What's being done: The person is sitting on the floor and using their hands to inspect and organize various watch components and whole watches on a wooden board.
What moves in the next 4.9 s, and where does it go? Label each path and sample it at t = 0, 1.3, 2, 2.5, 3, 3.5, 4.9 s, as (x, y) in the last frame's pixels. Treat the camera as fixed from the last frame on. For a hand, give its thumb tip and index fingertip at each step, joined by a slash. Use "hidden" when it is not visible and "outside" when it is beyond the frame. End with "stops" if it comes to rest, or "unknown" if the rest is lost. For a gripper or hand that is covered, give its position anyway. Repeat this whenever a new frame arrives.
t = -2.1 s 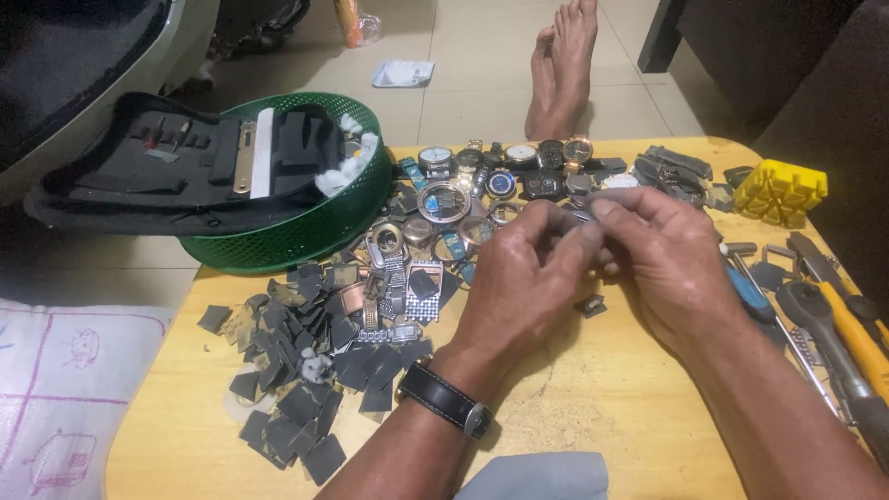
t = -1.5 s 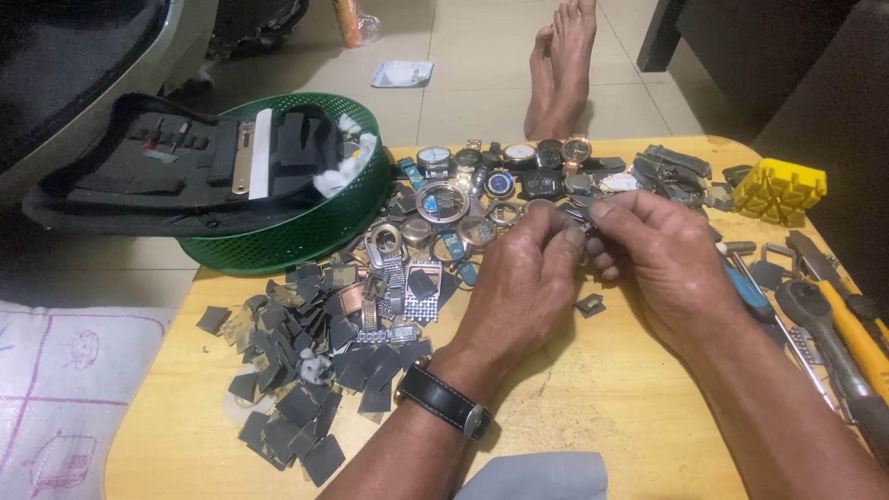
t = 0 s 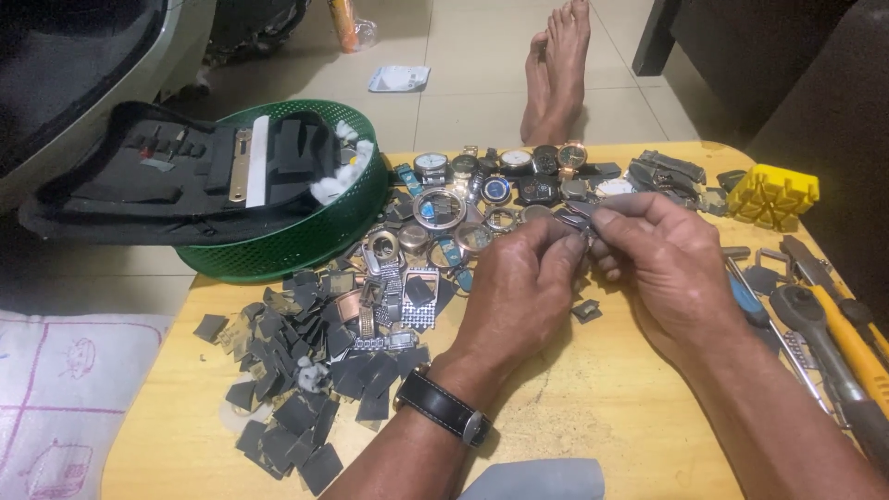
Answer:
right hand: (605, 221)/(604, 203) (594, 231)/(592, 216) (593, 230)/(589, 210) (594, 227)/(589, 216) (603, 221)/(599, 208) (607, 218)/(602, 209) (587, 230)/(588, 210)

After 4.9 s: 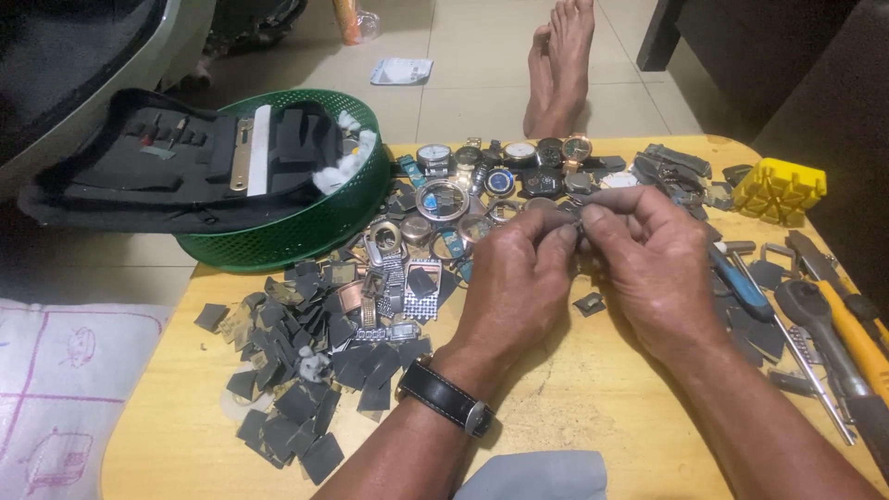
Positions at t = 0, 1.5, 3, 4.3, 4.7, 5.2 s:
left hand: (570, 236)/(587, 245) (565, 231)/(587, 241) (586, 237)/(606, 249) (558, 235)/(584, 230) (555, 234)/(577, 223) (567, 225)/(590, 212)
right hand: (588, 221)/(589, 201) (594, 218)/(590, 206) (599, 216)/(598, 197) (589, 211)/(584, 204) (581, 217)/(578, 208) (600, 191)/(577, 201)

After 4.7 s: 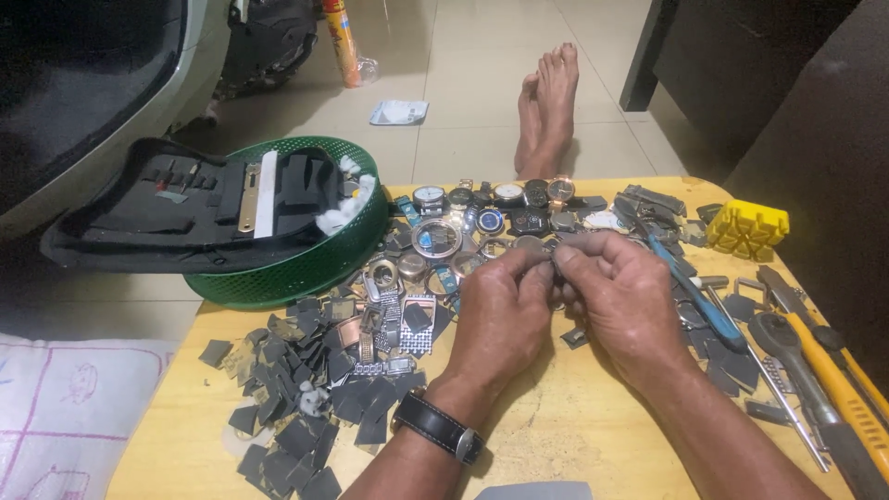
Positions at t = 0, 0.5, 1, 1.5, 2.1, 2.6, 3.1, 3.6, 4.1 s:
left hand: (537, 272)/(557, 262) (547, 264)/(568, 252) (564, 270)/(573, 268) (545, 263)/(562, 261) (542, 260)/(564, 257) (540, 261)/(560, 259) (525, 254)/(543, 251) (537, 265)/(554, 263) (533, 263)/(552, 258)
right hand: (563, 254)/(560, 245) (578, 232)/(559, 239) (577, 237)/(568, 245) (579, 237)/(569, 244) (571, 247)/(571, 238) (566, 250)/(567, 240) (549, 256)/(552, 242) (574, 261)/(564, 244) (576, 263)/(567, 239)

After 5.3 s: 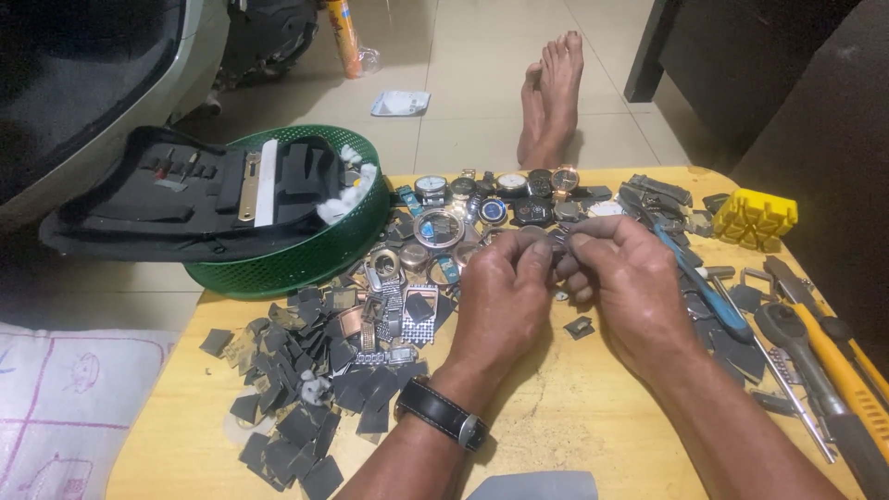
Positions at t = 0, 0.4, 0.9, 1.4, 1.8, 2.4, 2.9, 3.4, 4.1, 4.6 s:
left hand: (532, 249)/(555, 247) (529, 247)/(552, 245) (535, 251)/(558, 248) (550, 259)/(563, 260) (538, 252)/(564, 252) (534, 245)/(565, 252) (540, 253)/(566, 257) (540, 254)/(569, 258) (539, 250)/(568, 259) (530, 244)/(559, 250)
right hand: (579, 242)/(569, 228) (578, 246)/(569, 234) (573, 243)/(569, 232) (571, 241)/(563, 231) (569, 242)/(563, 228) (596, 232)/(589, 220) (580, 241)/(571, 229) (600, 238)/(594, 225) (581, 249)/(575, 233) (587, 245)/(579, 229)

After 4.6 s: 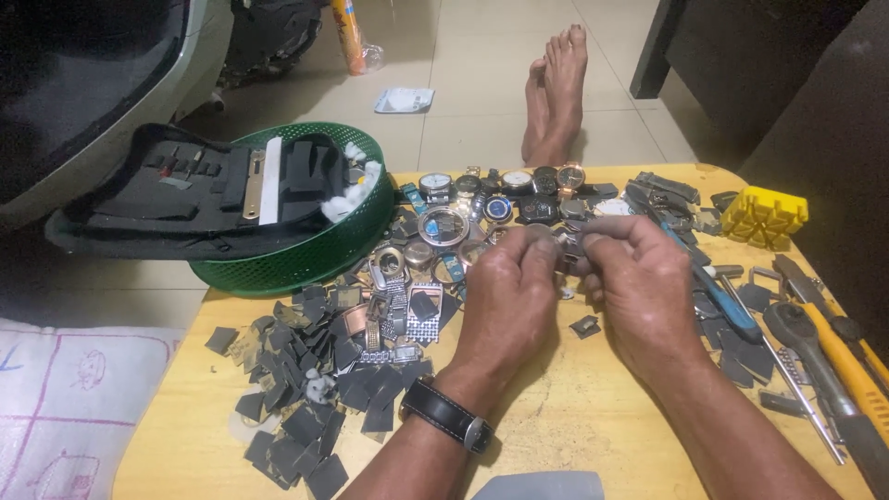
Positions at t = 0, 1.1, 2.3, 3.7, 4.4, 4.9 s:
left hand: (537, 243)/(566, 250) (544, 253)/(570, 266) (560, 258)/(580, 270) (551, 252)/(573, 265) (553, 256)/(578, 270) (564, 254)/(586, 262)

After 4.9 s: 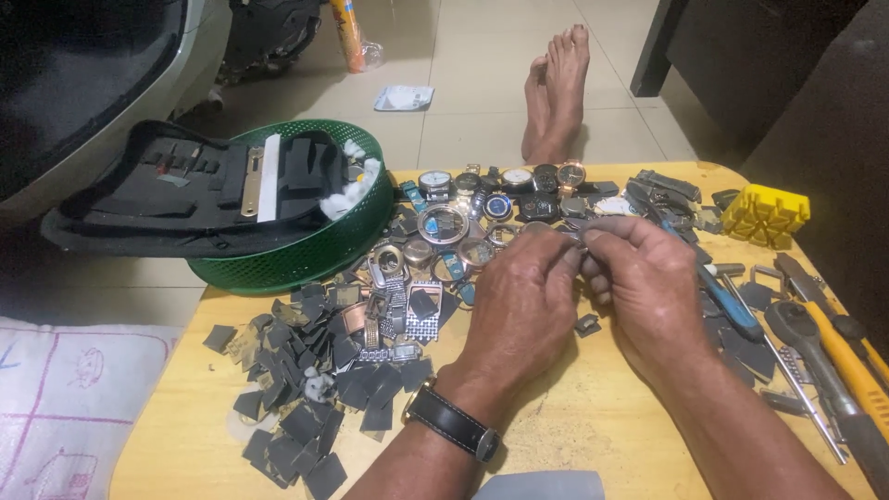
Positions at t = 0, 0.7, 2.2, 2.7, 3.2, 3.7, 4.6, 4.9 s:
left hand: (564, 250)/(586, 257) (561, 248)/(575, 259) (558, 245)/(576, 258) (550, 245)/(572, 256) (556, 247)/(577, 261) (547, 243)/(569, 255) (556, 243)/(579, 257) (546, 239)/(572, 252)

